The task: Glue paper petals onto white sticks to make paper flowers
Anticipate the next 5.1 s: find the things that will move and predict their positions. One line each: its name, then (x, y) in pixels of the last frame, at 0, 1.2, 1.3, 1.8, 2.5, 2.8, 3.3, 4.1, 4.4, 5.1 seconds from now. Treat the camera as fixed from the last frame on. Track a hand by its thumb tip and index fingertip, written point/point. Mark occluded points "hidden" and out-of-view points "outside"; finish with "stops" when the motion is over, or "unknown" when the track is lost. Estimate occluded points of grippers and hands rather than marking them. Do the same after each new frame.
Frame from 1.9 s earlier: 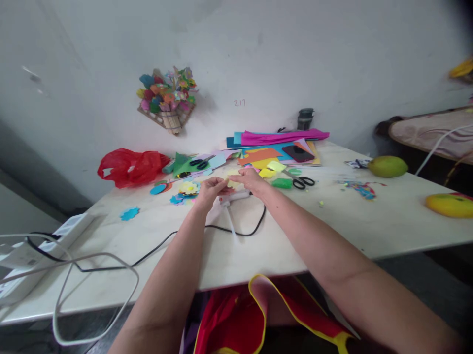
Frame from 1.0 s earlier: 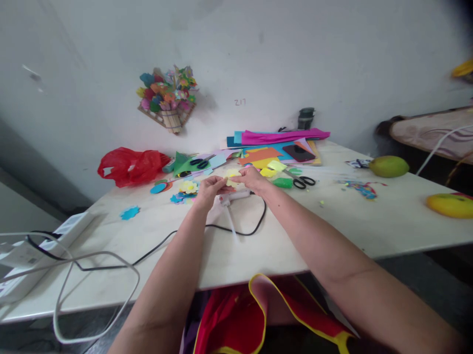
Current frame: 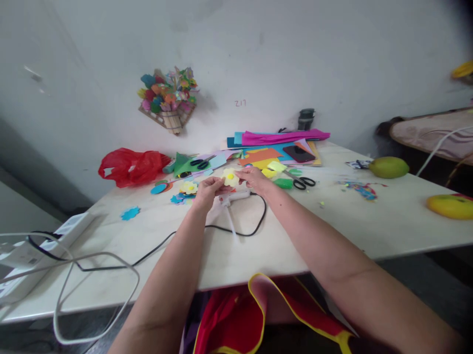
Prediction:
pale yellow paper flower with bright yellow center: (231, 178) (232, 181) (216, 173) (190, 181) (189, 186) stops
left hand: (225, 179)/(223, 182) (228, 180)/(226, 184) (213, 175)/(212, 179) (186, 181)/(186, 183) (171, 177)/(172, 176) (209, 175)/(212, 176) (230, 183)/(226, 190) (231, 186)/(235, 185) (239, 186)/(243, 183) (254, 183)/(257, 184)
right hand: (234, 172)/(238, 179) (231, 172)/(239, 179) (237, 169)/(238, 175) (248, 162)/(248, 168) (258, 158)/(260, 164) (258, 170)/(256, 171) (263, 168)/(264, 171) (283, 171)/(278, 169) (278, 171)/(278, 173) (280, 169)/(277, 168)

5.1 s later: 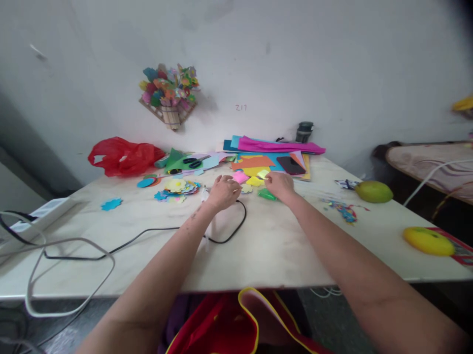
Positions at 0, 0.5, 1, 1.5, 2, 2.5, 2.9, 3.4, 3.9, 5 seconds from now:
bright yellow paper scrap: (255, 181) (255, 181) (255, 181) (253, 181) (245, 178) (237, 187) (235, 189) (233, 190) (234, 193) (233, 194)
left hand: (239, 190)/(242, 191) (219, 186)/(229, 189) (222, 189)/(231, 191) (225, 192)/(234, 194) (236, 193)/(239, 175) (240, 191)/(234, 187) (236, 187)/(232, 188) (236, 185)/(232, 187) (240, 188)/(237, 189) (239, 187)/(234, 190)
right hand: (268, 179)/(266, 178) (274, 178)/(269, 177) (262, 185)/(260, 179) (256, 186)/(258, 178) (247, 184)/(248, 175) (249, 174)/(242, 181) (246, 183)/(244, 182) (247, 187)/(244, 182) (245, 191)/(247, 186) (241, 195)/(241, 195)

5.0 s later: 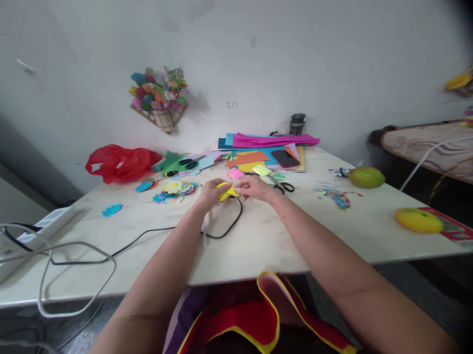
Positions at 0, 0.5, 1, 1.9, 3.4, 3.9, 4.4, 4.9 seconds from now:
bright yellow paper scrap: (228, 191) (227, 189) (229, 190) (227, 187) (228, 184) (246, 171) stops
left hand: (233, 184)/(230, 187) (230, 181)/(229, 184) (235, 184)/(231, 186) (229, 181)/(228, 184) (230, 182)/(228, 174) (224, 177)/(220, 171) stops
right hand: (236, 191)/(236, 192) (236, 188)/(235, 187) (239, 191)/(238, 191) (241, 181)/(237, 179) (239, 179)/(244, 185) (256, 169)/(258, 176) (244, 175)/(250, 182) (244, 171)/(244, 182)

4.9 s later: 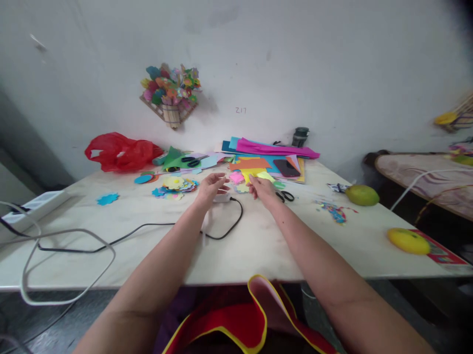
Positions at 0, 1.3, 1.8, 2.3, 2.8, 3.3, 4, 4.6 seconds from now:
plain pale yellow paper flower: (243, 188) (236, 186) (232, 185) stops
left hand: (227, 178)/(226, 175) (234, 182)/(233, 184) (232, 183)/(232, 184) (229, 181)/(229, 182) stops
right hand: (249, 176)/(247, 186) (244, 183)/(243, 180) (251, 173)/(250, 184) (250, 175)/(247, 179) (245, 181)/(244, 182) (238, 188)/(241, 186) (248, 176)/(247, 187) (247, 178)/(247, 185)

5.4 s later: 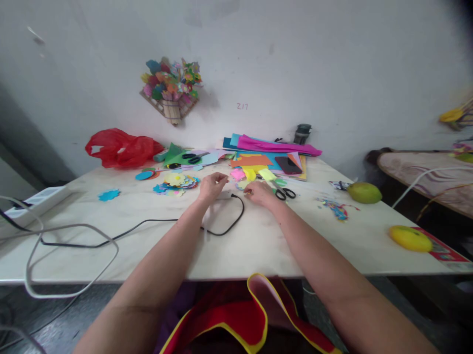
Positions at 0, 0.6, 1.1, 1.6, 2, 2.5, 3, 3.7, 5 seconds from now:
right hand: (247, 194)/(244, 193) (250, 185)/(249, 185) (249, 187)/(245, 188) (248, 186)/(246, 189) (248, 186)/(246, 189) (249, 183)/(245, 185) (247, 185)/(245, 186) (247, 183)/(245, 185) (246, 173)/(244, 173)

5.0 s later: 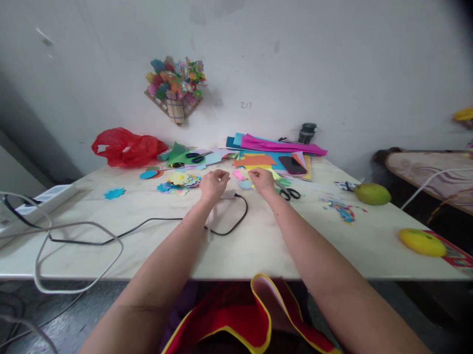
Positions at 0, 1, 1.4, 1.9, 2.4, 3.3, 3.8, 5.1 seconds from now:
plain pale yellow paper flower: (231, 176) (218, 171) (220, 169) (227, 170) (225, 173) (223, 174) (224, 173) (223, 182)
white hot glue gun: (225, 195) (225, 195) (225, 195) (225, 195) (225, 195) (225, 195) (225, 195) (254, 170)
left hand: (228, 174)/(228, 177) (221, 164)/(223, 170) (224, 165)/(224, 169) (231, 167)/(231, 172) (232, 177)/(229, 179) (226, 175)/(222, 177) (223, 174)/(221, 177) (222, 184)/(219, 185)
right hand: (250, 172)/(248, 173) (218, 266)/(207, 249) (232, 215)/(233, 217) (247, 177)/(246, 182) (247, 176)/(247, 181) (247, 187)/(245, 189) (241, 183)/(241, 180) (243, 178)/(248, 181)

